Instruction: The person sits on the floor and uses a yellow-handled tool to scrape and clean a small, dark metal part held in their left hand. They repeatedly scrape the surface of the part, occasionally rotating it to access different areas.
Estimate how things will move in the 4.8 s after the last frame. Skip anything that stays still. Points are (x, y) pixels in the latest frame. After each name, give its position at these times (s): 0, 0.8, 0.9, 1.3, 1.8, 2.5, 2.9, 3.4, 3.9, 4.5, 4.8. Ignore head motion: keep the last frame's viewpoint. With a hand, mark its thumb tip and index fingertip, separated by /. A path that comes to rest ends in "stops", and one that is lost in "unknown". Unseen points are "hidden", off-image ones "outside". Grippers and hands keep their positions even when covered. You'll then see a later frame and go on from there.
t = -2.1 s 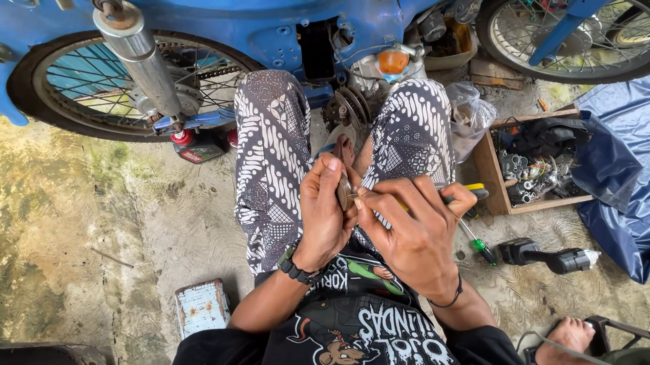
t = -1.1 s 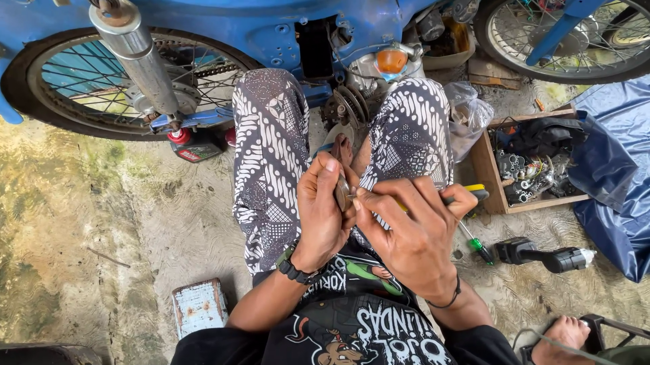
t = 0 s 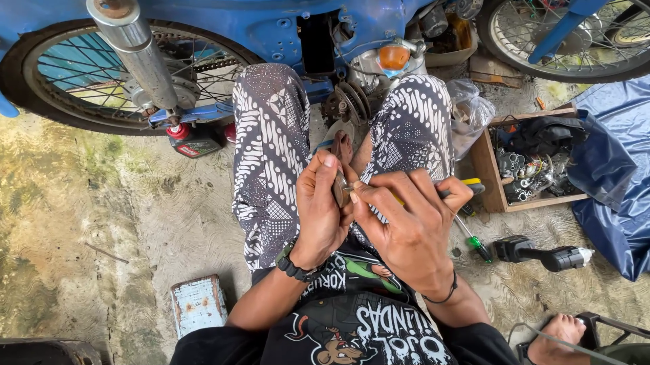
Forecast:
right hand: (359, 184)/(358, 194) (364, 184)/(363, 197) (362, 186)/(361, 199) (364, 187)/(363, 200) (363, 189)/(364, 203) (360, 187)/(369, 206) (359, 183)/(371, 205) (361, 190)/(371, 211) (363, 182)/(373, 210) stops

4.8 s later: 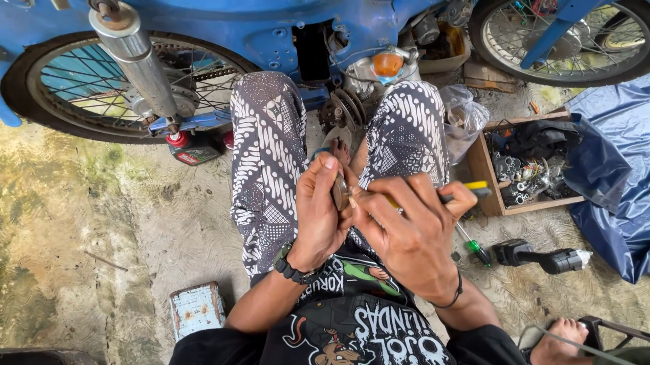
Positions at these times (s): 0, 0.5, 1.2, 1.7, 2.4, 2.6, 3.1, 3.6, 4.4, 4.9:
yellow-handled utility knife: (413, 195) (417, 191) (409, 198) (414, 196) (408, 199) (409, 199) (411, 193) (408, 198) (404, 208) (399, 208)
left hand: (332, 160)/(339, 178) (338, 165)/(347, 185) (329, 158)/(337, 182) (333, 162)/(341, 180) (325, 154)/(338, 180) (325, 156)/(337, 179) (326, 159)/(335, 183) (324, 158)/(333, 180) (310, 169)/(331, 184) (312, 196)/(340, 188)
right hand: (357, 187)/(370, 214) (360, 180)/(371, 212) (356, 189)/(365, 216) (355, 182)/(370, 213) (350, 189)/(361, 214) (350, 187)/(363, 213) (353, 184)/(365, 213) (351, 187)/(362, 215) (393, 206)/(383, 199) (362, 200)/(362, 189)

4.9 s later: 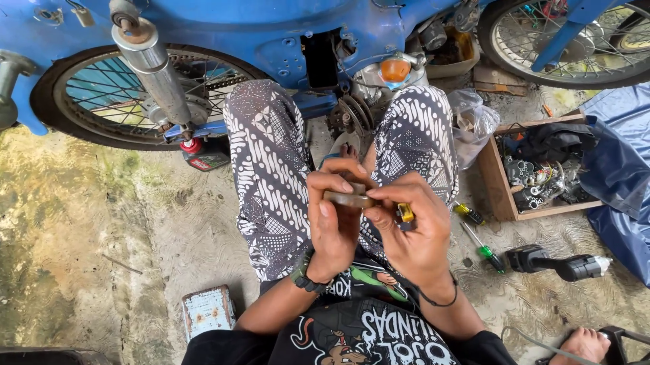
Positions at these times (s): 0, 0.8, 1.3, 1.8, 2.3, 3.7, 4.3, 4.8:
small dark round metal part: (349, 199) (344, 178) (348, 185) (350, 184) (349, 182) (346, 181) stops
yellow-handled utility knife: (405, 212) (399, 180) (411, 187) (422, 194) (419, 194) (416, 196) (416, 196) (413, 202)
left hand: (318, 200)/(346, 192) (361, 167)/(360, 161) (365, 177)/(362, 166) (366, 173)/(360, 168) (366, 176)/(361, 165) (364, 173)/(357, 166) (367, 177)/(356, 166) (363, 173)/(352, 162)
right hand: (368, 205)/(368, 193) (389, 176)/(371, 153) (363, 186)/(372, 186) (368, 187)/(376, 198) (367, 183)/(374, 193) (366, 182)/(370, 193) (367, 183)/(371, 194) (361, 189)/(367, 200)

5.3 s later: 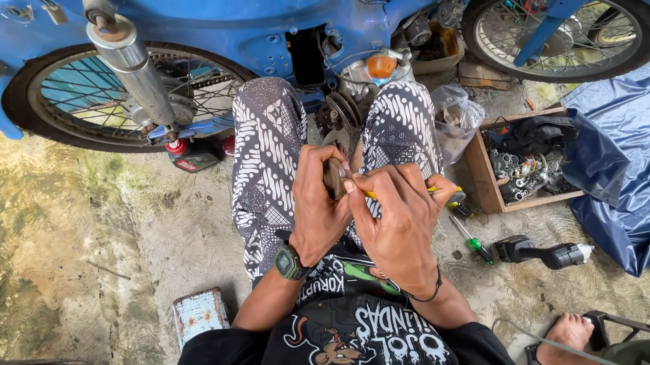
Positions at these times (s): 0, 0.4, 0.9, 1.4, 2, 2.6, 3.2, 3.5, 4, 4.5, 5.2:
small dark round metal part: (333, 178) (331, 179) (336, 171) (391, 136) (392, 134) (379, 153) (364, 159) (365, 161) (364, 161) (363, 168) (364, 171)
yellow-handled utility knife: (403, 193) (399, 195) (399, 191) (434, 170) (434, 162) (442, 156) (438, 166) (443, 171) (440, 172) (443, 168) (435, 175)
left hand: (355, 172)/(343, 161) (351, 173)/(340, 161) (356, 165)/(342, 154) (401, 132)/(394, 112) (407, 133)/(398, 109) (393, 141)/(390, 136) (371, 152)/(374, 144) (373, 157)/(376, 147) (374, 158)/(375, 149) (372, 161)/(376, 155) (375, 168)/(376, 162)
right hand: (352, 179)/(357, 191) (347, 182)/(355, 193) (352, 179)/(359, 187) (404, 148)/(414, 164) (403, 143)/(411, 153) (400, 140)/(409, 153) (381, 158)/(392, 174) (378, 162)/(392, 177) (375, 167)/(383, 179) (383, 160)/(392, 178) (378, 171)/(386, 184)

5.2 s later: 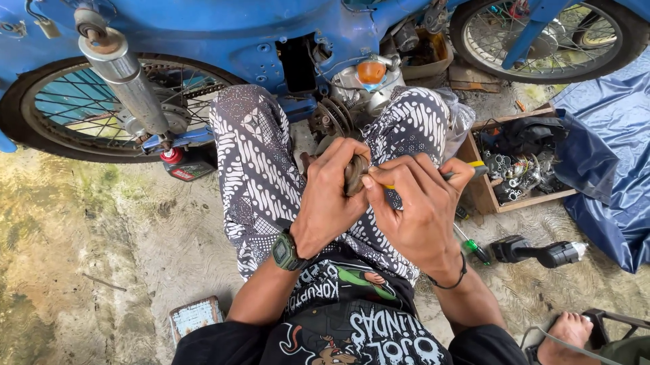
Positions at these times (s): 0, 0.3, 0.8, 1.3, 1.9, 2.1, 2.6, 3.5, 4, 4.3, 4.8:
small dark round metal part: (354, 174) (353, 175) (350, 172) (347, 171) (348, 175) (347, 178) (345, 176) (343, 178) stops
left hand: (366, 171)/(367, 166) (365, 166)/(366, 163) (364, 171)/(366, 162) (362, 173)/(365, 163) (361, 176)/(363, 167) (358, 175)/(362, 167) (357, 173)/(361, 166) (352, 180)/(356, 169) stops
right hand: (368, 174)/(376, 187) (368, 169)/(377, 181) (365, 168)/(370, 180) (361, 176)/(366, 187) (367, 177)/(372, 191) (367, 177)/(374, 189) (370, 171)/(374, 186) (359, 181)/(366, 195) stops

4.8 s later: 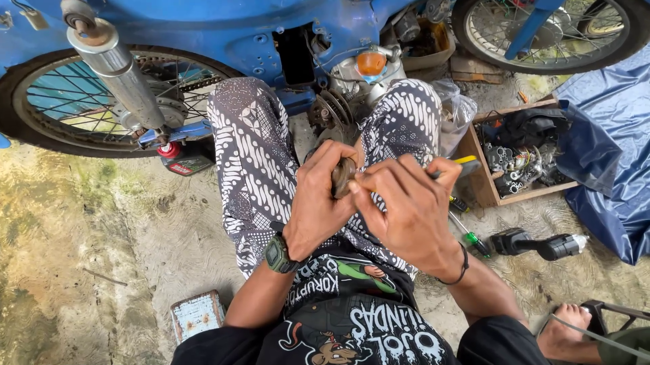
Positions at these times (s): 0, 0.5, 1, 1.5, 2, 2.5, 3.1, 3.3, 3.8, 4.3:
small dark round metal part: (343, 177) (341, 181) (341, 181) (342, 181) (342, 180) (340, 177) (330, 164) (332, 166) (329, 162) (320, 170)
yellow-handled utility knife: (413, 177) (413, 178) (412, 177) (414, 178) (415, 178) (413, 176) (404, 169) (397, 172) (385, 170) (387, 175)
left hand: (354, 178)/(358, 169) (353, 179)/(355, 172) (354, 179)/(356, 172) (353, 180)/(357, 169) (351, 178)/(355, 169) (346, 178)/(354, 166) (340, 159)/(345, 152) (309, 145)/(342, 156) (343, 164)/(326, 154) (346, 156)/(335, 151)
right hand: (359, 177)/(366, 190) (359, 175)/(365, 189) (359, 175)/(366, 189) (359, 180)/(367, 194) (361, 181)/(370, 195) (359, 178)/(366, 192) (387, 155)/(384, 157) (386, 160)/(379, 162) (381, 169)/(368, 150) (377, 175)/(373, 158)

